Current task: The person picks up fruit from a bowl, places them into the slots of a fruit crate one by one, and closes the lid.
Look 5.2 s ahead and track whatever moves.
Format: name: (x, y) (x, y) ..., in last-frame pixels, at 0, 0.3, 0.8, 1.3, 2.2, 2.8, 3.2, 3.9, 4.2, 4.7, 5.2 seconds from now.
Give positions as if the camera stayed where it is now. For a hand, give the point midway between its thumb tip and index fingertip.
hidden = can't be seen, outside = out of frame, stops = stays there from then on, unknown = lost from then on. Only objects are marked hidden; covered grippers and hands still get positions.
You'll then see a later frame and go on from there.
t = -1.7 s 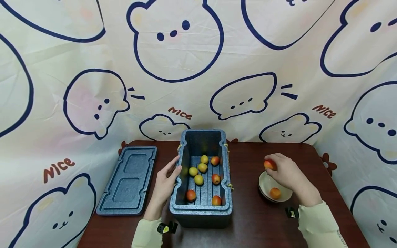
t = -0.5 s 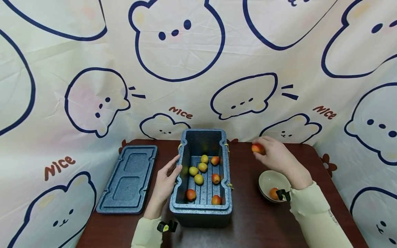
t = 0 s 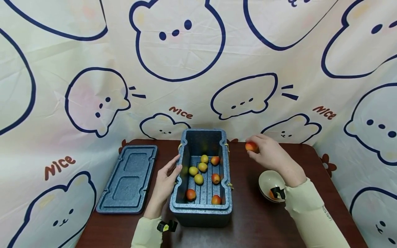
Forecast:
red-orange nectarine: (251, 147) (248, 146) (241, 145) (234, 146) (220, 148) (211, 149) (206, 151) (199, 157) (197, 158) (197, 200) hidden
right hand: (243, 147) (240, 147) (233, 146) (226, 147) (212, 150) (203, 152) (198, 153) (191, 158) (189, 160) (191, 159) (208, 153)

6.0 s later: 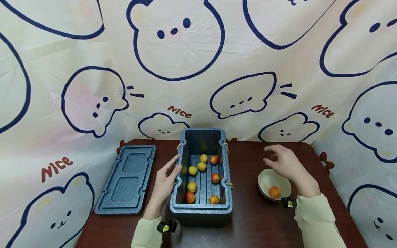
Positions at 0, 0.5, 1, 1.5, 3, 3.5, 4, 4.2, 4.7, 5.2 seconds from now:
orange nectarine: (274, 192) (274, 192) (271, 190) (268, 189) (271, 183) (269, 175) (262, 168) (259, 165) (252, 158) (246, 155)
right hand: (260, 155) (265, 178) (264, 186) (264, 190) (264, 183) (261, 176) (255, 170) (252, 166) (245, 160) (238, 157)

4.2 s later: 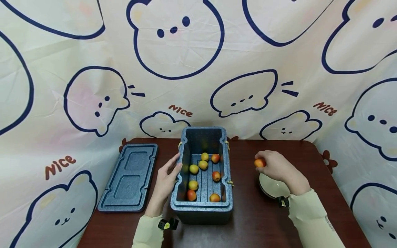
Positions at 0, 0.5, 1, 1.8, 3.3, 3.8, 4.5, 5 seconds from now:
orange nectarine: (259, 163) (253, 157) (247, 154) (237, 151) (223, 147) (215, 150) (205, 154) (201, 157)
right hand: (252, 165) (245, 158) (239, 155) (229, 153) (215, 150) (207, 152) (198, 157) (193, 160)

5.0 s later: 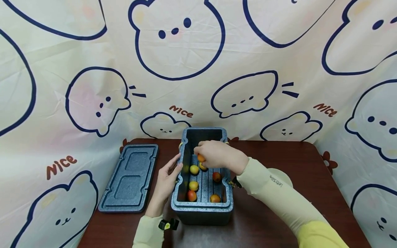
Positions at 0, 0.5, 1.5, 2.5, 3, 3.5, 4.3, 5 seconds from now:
orange nectarine: (202, 157) (199, 158) hidden hidden (219, 168) stops
blue foam crate lid: (130, 177) (130, 177) (130, 177) (130, 177) (130, 177) (130, 177) (133, 176) (140, 186)
left hand: (177, 158) (177, 158) (177, 159) (139, 157) (110, 171) (104, 176) (110, 189) (116, 203)
right hand: (194, 160) (191, 162) (198, 162) (180, 167) (152, 202) (133, 220) (138, 209) (145, 213)

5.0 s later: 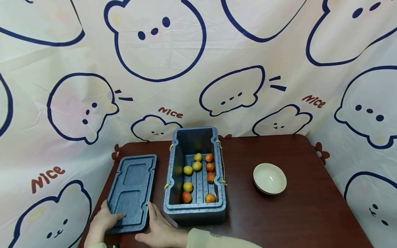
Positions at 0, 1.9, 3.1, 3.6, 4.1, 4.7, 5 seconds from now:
blue foam crate lid: (131, 191) (117, 183) (184, 156) (186, 153) (183, 146) (175, 122) (174, 127)
left hand: (110, 209) (80, 212) (148, 165) (152, 162) (151, 155) (145, 141) (146, 146)
right hand: (138, 218) (144, 200) (210, 161) (212, 153) (210, 149) (209, 137) (214, 133)

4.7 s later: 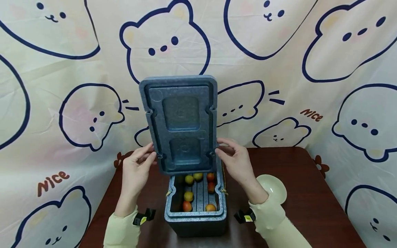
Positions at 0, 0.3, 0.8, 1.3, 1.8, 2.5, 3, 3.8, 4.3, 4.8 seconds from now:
blue foam crate lid: (182, 129) (180, 133) (190, 162) (193, 169) (195, 170) stops
left hand: (150, 147) (151, 152) (159, 152) (164, 159) (167, 161) (167, 164) (169, 161) (172, 138) stops
right hand: (212, 144) (216, 141) (216, 148) (214, 155) (216, 159) (218, 161) (217, 156) (213, 135) stops

